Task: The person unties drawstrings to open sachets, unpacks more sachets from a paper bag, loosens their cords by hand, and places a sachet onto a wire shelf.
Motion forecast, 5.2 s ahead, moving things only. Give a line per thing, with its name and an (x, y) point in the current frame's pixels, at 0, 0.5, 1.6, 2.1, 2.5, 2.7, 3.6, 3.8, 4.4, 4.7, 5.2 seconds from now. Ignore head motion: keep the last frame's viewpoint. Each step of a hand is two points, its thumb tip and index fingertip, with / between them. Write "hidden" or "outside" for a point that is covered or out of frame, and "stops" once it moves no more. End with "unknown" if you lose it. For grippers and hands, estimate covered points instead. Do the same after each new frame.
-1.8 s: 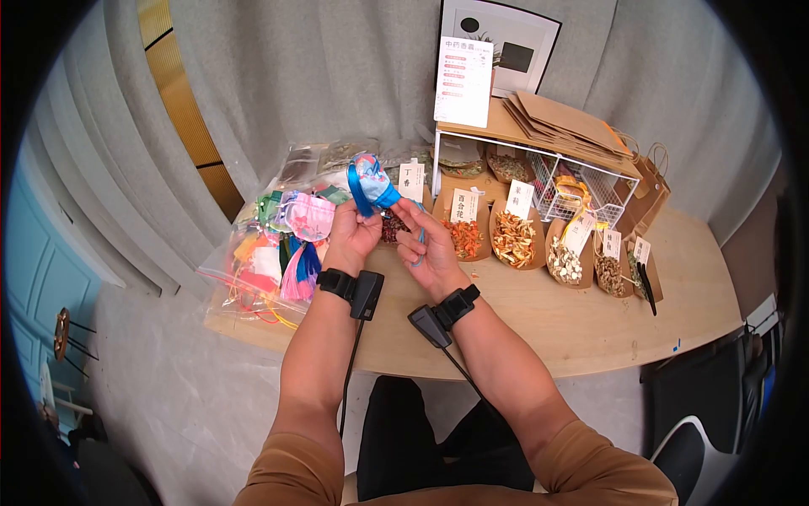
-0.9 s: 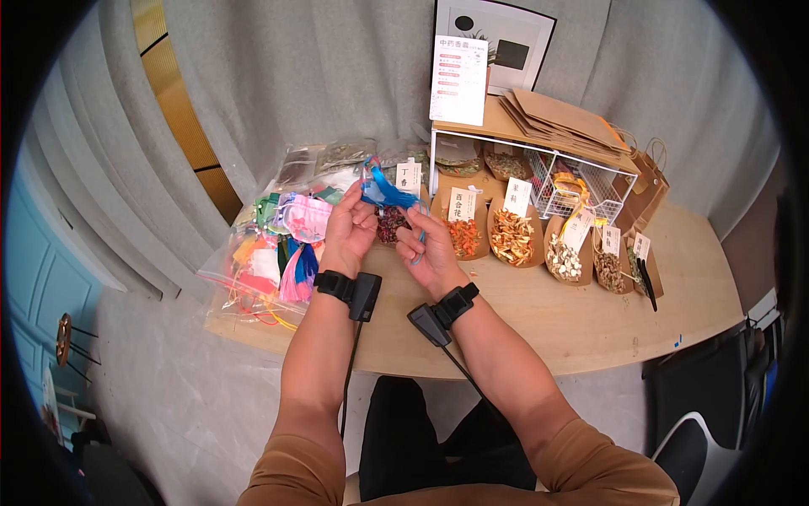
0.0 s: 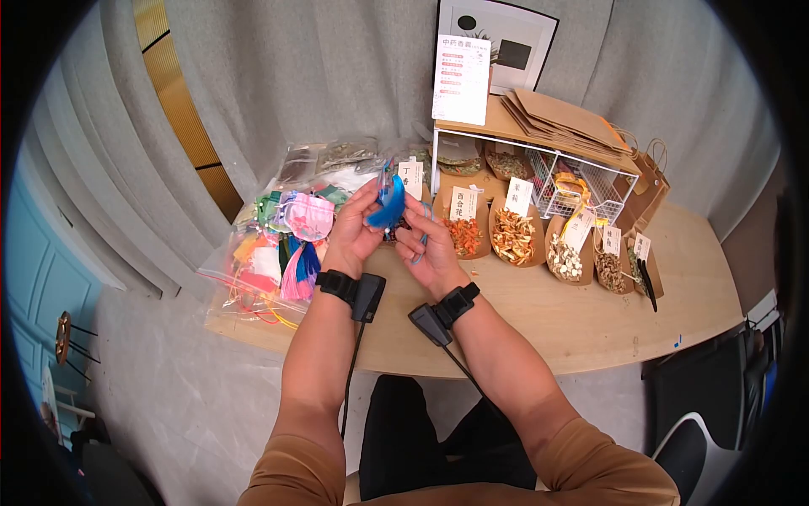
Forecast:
blue drawstring sachet with tassel: (389, 191) (379, 191) (381, 196) (381, 199) (378, 198) (381, 200) (371, 213) (375, 213) (404, 208) (404, 210) (400, 218)
left hand: (374, 186)/(380, 176) (361, 188)/(367, 182) (366, 190)/(374, 188) (366, 183)/(378, 181) (362, 186)/(371, 181) (362, 186)/(370, 185) (357, 185)/(364, 184) (358, 187)/(369, 182) (400, 218)/(401, 176) (406, 216)/(405, 193) (404, 209)/(406, 204)
right hand: (411, 210)/(401, 192) (412, 212)/(399, 192) (412, 212)/(402, 194) (412, 213)/(399, 197) (412, 211)/(401, 197) (413, 211)/(402, 196) (419, 209)/(404, 200) (425, 204)/(410, 198) (435, 204)/(424, 189) (427, 221)/(420, 201) (489, 313)/(490, 296)

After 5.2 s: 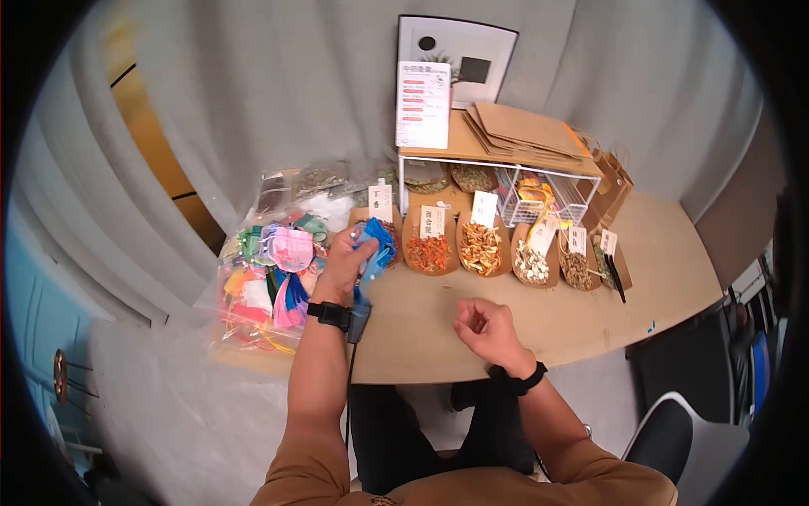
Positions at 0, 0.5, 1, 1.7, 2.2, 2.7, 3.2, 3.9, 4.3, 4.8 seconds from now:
blue drawstring sachet with tassel: (374, 249) (397, 262) (444, 303) (378, 274) (382, 271) (364, 245) (361, 224) (358, 217) (370, 219) (372, 220)
left hand: (377, 240)/(379, 235) (387, 228)/(394, 239) (412, 261)/(430, 274) (365, 244)/(372, 266) (388, 274)/(384, 266) (359, 234)/(348, 235) (348, 203)/(338, 216) (355, 212)/(364, 219) (357, 208)/(370, 207) (354, 205)/(363, 208)
right hand: (461, 325)/(461, 310) (497, 340)/(499, 345) (496, 341)/(497, 344) (498, 341)/(499, 344) (402, 268)/(403, 252) (379, 235)/(377, 239) (376, 224)/(370, 217) (375, 214)/(368, 206) (384, 208)/(373, 220) (378, 251)/(381, 233)

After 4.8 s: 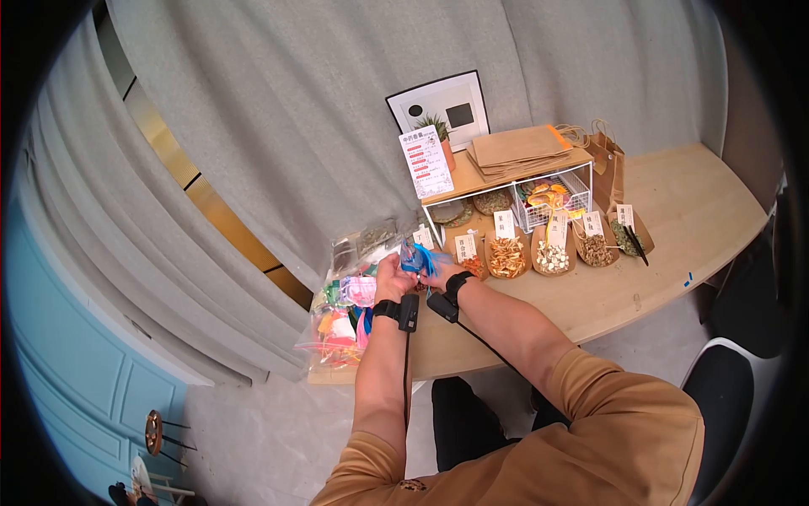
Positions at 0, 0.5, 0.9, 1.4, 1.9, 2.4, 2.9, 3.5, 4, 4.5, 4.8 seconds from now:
left hand: (398, 250)/(405, 250) (400, 236)/(405, 249) (405, 253)/(412, 251) (400, 258)/(405, 254) (396, 260)/(397, 255) (401, 261)/(405, 255) (398, 257)/(397, 251) (401, 247)/(393, 241) (417, 257)/(405, 240) (409, 256)/(401, 249) (407, 252)/(401, 244)
right hand: (420, 277)/(419, 264) (414, 250)/(410, 255) (416, 247)/(415, 251) (422, 247)/(415, 246) (417, 253)/(411, 250) (417, 256)/(412, 252) (415, 256)/(412, 252) (431, 241)/(422, 250) (443, 251)/(437, 252) (428, 241)/(429, 243) (417, 224)/(421, 229)

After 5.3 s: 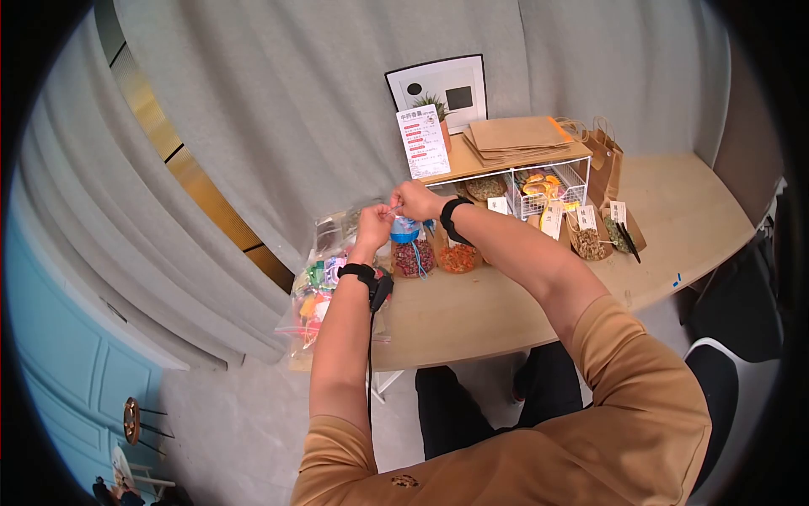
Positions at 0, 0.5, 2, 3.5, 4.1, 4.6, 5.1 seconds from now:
left hand: (393, 214)/(393, 212) (395, 215)/(391, 217) (402, 229)/(397, 229) (404, 229)/(399, 230) (399, 226)/(395, 232) (404, 242)/(389, 209) (400, 230)/(397, 220)

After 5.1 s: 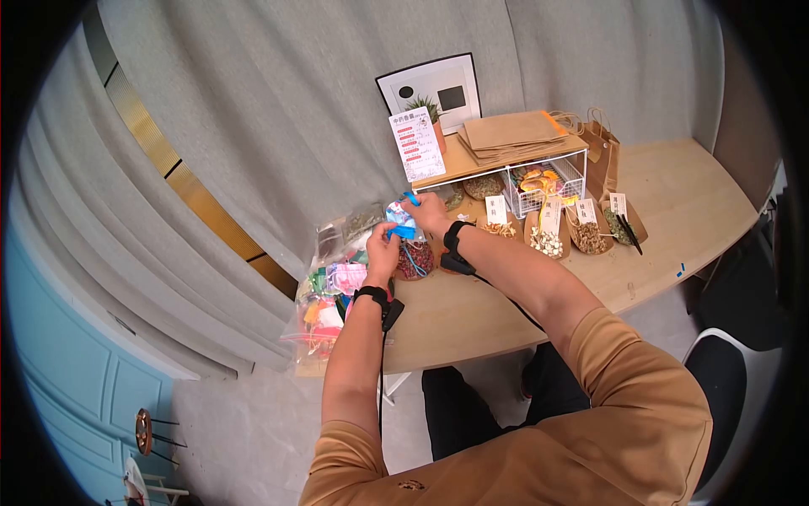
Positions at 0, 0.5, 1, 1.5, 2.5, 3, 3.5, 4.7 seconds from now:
blue drawstring sachet with tassel: (401, 220) (398, 223) (402, 219) (397, 207) (410, 225) (436, 268) (476, 348) (560, 177)
left hand: (398, 234)/(395, 224) (395, 233)/(392, 226) (397, 232)/(390, 223) (396, 218)/(396, 210) (396, 217)/(404, 226) (417, 262)/(428, 270) (467, 346)/(467, 351) (439, 321)/(436, 329)
right hand: (402, 205)/(406, 209) (396, 216)/(401, 219) (401, 210)/(408, 214) (399, 209)/(407, 213) (415, 204)/(409, 213) (448, 252)/(445, 261) (490, 322)/(496, 316) (571, 183)/(569, 183)

